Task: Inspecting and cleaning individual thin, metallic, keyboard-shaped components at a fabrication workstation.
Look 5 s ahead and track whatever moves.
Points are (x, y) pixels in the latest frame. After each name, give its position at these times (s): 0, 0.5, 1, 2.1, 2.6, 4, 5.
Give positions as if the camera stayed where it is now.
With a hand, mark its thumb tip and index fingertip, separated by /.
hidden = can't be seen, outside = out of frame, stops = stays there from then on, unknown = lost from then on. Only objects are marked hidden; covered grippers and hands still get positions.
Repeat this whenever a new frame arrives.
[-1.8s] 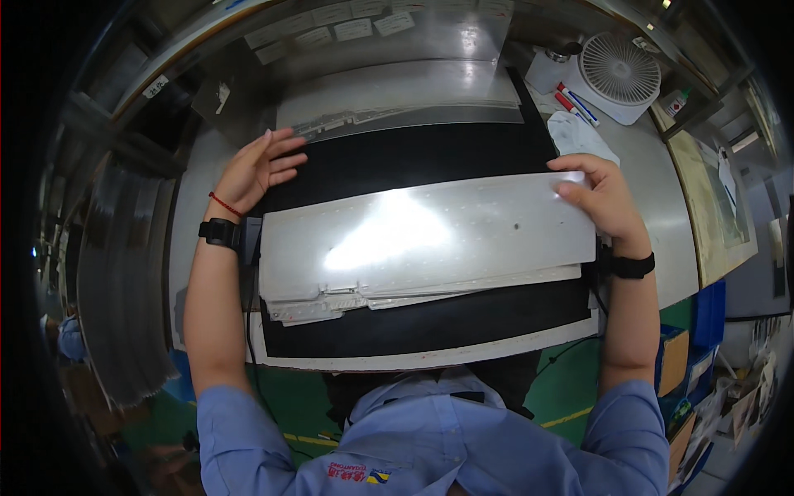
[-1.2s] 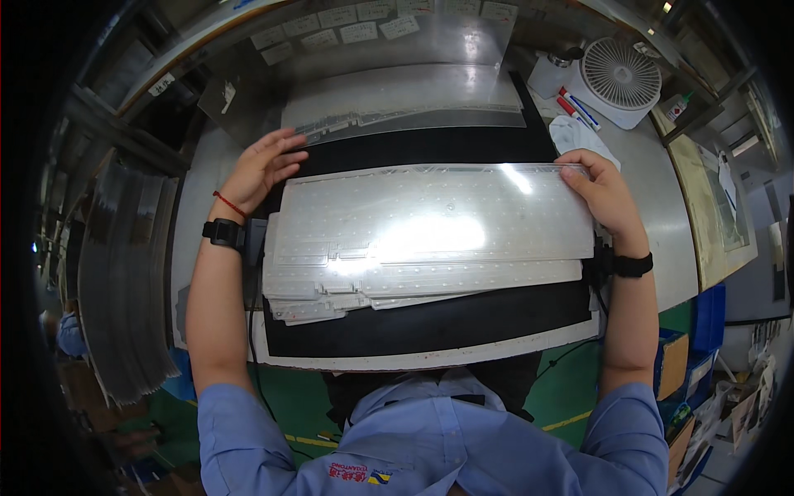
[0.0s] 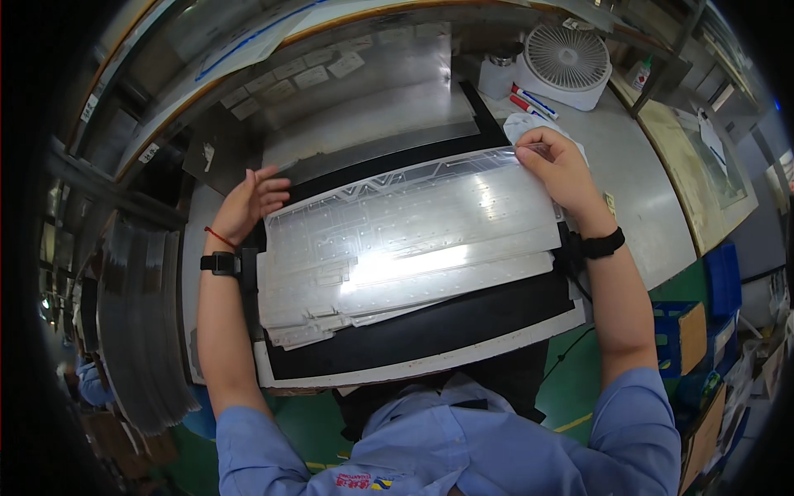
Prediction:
clear keyboard circuit sheet: (407, 208) (402, 176) (390, 156) hidden hidden hidden hidden
clear keyboard circuit sheet: hidden hidden (409, 236) (397, 181) (392, 173) (370, 118) hidden
clear keyboard circuit sheet: hidden hidden hidden hidden hidden (407, 234) (397, 157)
left hand: (252, 168)/(278, 169) (271, 185)/(281, 184) (257, 179)/(267, 175) (271, 184)/(282, 187) (259, 179)/(270, 178) (257, 183)/(261, 174) (266, 186)/(274, 176)
right hand: (519, 152)/(517, 148) (526, 144)/(523, 140) (522, 148)/(516, 145) (528, 145)/(521, 140) (525, 145)/(520, 133) (528, 144)/(516, 140) (529, 144)/(533, 111)

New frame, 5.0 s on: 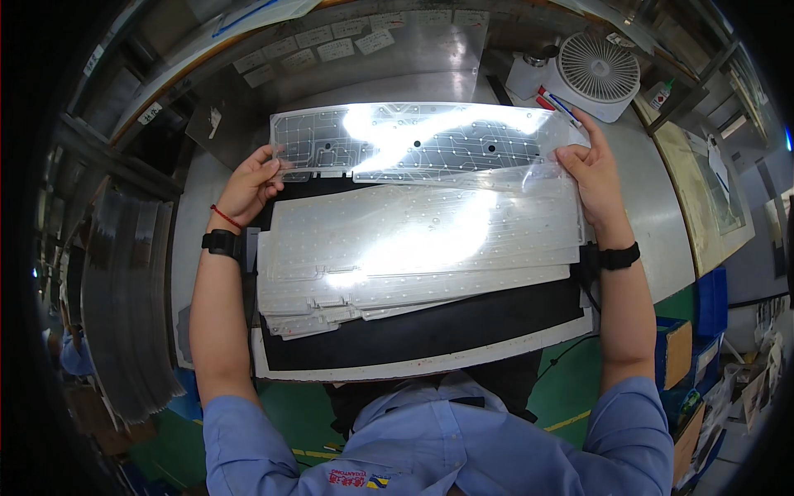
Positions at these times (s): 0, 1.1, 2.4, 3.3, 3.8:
clear keyboard circuit sheet: (419, 144) (384, 111) hidden hidden hidden
clear keyboard circuit sheet: (424, 231) (425, 226) (408, 147) (383, 113) hidden
clear keyboard circuit sheet: hidden hidden (421, 229) (420, 192) (407, 144)
left hand: (276, 160)/(285, 149) (259, 147)/(267, 138) (269, 153)/(279, 151) (273, 152)/(292, 152) (268, 153)/(279, 153)
right hand: (560, 149)/(565, 117) (539, 183)/(535, 172) (546, 162)/(546, 137) (552, 159)/(546, 154) (547, 161)/(549, 133)

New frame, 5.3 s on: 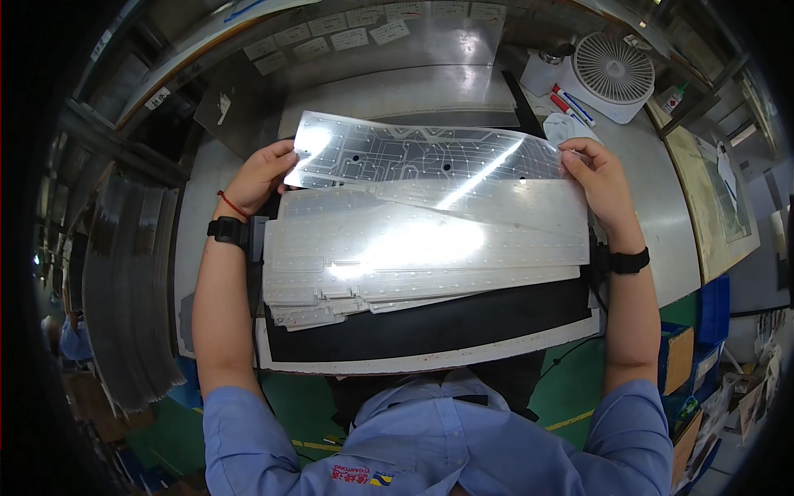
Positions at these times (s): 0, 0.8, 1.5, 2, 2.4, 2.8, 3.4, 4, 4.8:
clear keyboard circuit sheet: (434, 167) (399, 100) (399, 100) hidden hidden hidden hidden hidden hidden
clear keyboard circuit sheet: (432, 227) (431, 218) (435, 169) (406, 107) (399, 100) (399, 100) (399, 100) hidden hidden
clear keyboard circuit sheet: hidden hidden hidden (431, 223) (431, 217) (434, 210) (432, 161) (399, 99) (399, 99)
clear keyboard circuit sheet: hidden hidden hidden hidden hidden hidden (431, 227) (431, 222) (435, 165)
left hand: (294, 150)/(308, 149) (269, 134)/(280, 128) (294, 153)/(310, 149) (270, 138)/(284, 132) (265, 133)/(274, 125) (268, 132)/(263, 126) (289, 146)/(300, 147) (268, 133)/(278, 127) (291, 149)/(305, 151)
right hand: (564, 156)/(557, 149) (553, 184)/(546, 173) (567, 155)/(562, 149) (557, 167)/(560, 134) (554, 183)/(547, 171) (559, 170)/(553, 164) (567, 154)/(560, 143) (553, 188)/(543, 165) (567, 155)/(560, 147)

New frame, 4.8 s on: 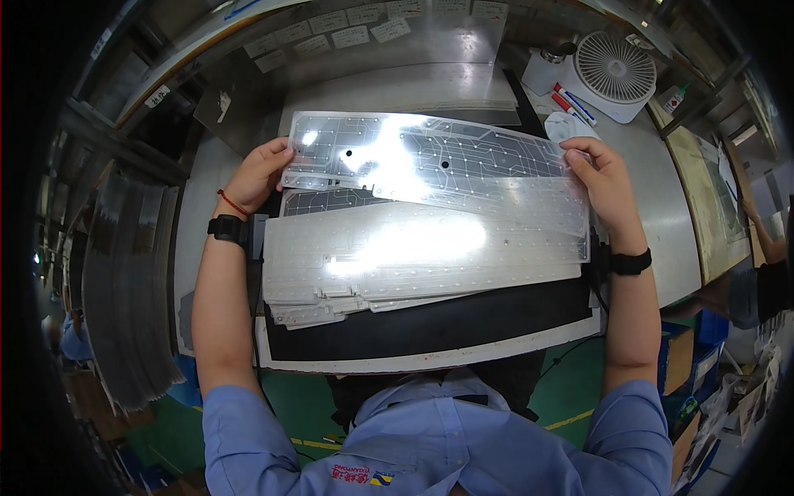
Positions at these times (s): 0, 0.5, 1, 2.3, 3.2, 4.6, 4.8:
clear keyboard circuit sheet: (435, 164) (398, 102) (399, 100) hidden hidden hidden hidden
clear keyboard circuit sheet: (432, 226) (433, 222) (435, 179) (400, 100) (400, 100) hidden hidden
clear keyboard circuit sheet: hidden hidden (423, 248) (423, 248) (428, 209) (396, 99) (396, 99)
left hand: (291, 147)/(305, 149) (264, 132)/(277, 126) (280, 138)/(305, 143) (263, 132)/(274, 125) (295, 169)/(301, 173) (268, 130)/(281, 129) (267, 131)/(280, 128)
right hand: (568, 154)/(561, 146) (556, 181)/(549, 160) (563, 162)/(556, 156) (551, 181)/(546, 158) (552, 175)/(546, 171) (549, 175)/(541, 154) (548, 181)/(540, 172)

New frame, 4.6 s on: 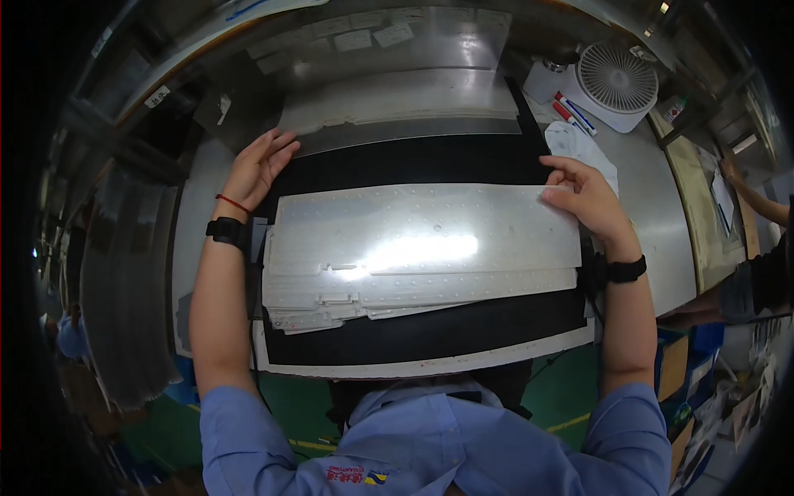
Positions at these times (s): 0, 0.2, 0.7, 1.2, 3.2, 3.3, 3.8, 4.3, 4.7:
clear keyboard circuit sheet: (426, 229) (428, 223) (427, 202) (427, 169) (399, 108) (399, 108) (399, 108) (399, 108) hidden
clear keyboard circuit sheet: hidden hidden hidden hidden (427, 229) (428, 224) (427, 208) (432, 169) (425, 145)
left hand: (268, 133)/(282, 132) (267, 134)/(281, 131) (285, 145)/(307, 150) (288, 147)/(299, 149) (269, 136)/(283, 133) (268, 135)/(283, 133) (282, 141)/(302, 146) (285, 145)/(296, 148) (275, 142)/(287, 141)
right hand: (548, 186)/(541, 165) (547, 192)/(539, 182) (566, 162)/(558, 160) (571, 157)/(563, 143) (550, 193)/(544, 165) (551, 193)/(543, 173) (565, 168)/(558, 166) (570, 160)/(561, 152) (566, 161)/(558, 158)

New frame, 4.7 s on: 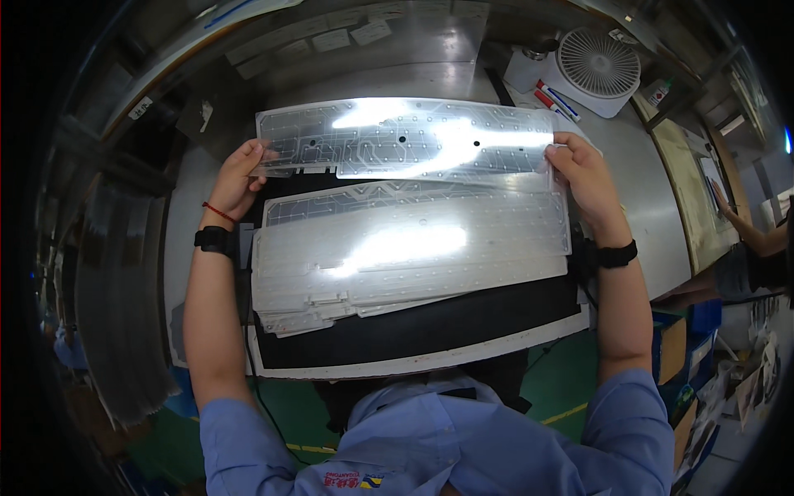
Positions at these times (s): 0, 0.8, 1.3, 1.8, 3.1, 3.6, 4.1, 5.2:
clear keyboard circuit sheet: (407, 139) (400, 135) (388, 135) (372, 106) hidden hidden hidden hidden
clear keyboard circuit sheet: (416, 228) (416, 228) (415, 221) (416, 212) (383, 135) (378, 106) (378, 106) hidden
clear keyboard circuit sheet: hidden hidden hidden hidden (418, 208) (420, 197) (420, 175) (405, 143)
left hand: (259, 145)/(270, 145) (257, 143)/(268, 143) (261, 143)/(272, 143) (251, 143)/(261, 134) (264, 142)/(279, 142) (250, 139)/(262, 131) (282, 167)/(296, 168) (265, 147)/(275, 148)
right hand: (550, 148)/(542, 145) (548, 153)/(543, 146) (536, 175)/(529, 170) (549, 154)/(540, 151) (544, 162)/(538, 157) (547, 158)/(540, 152) (550, 152)/(544, 149) (552, 146)/(550, 136)

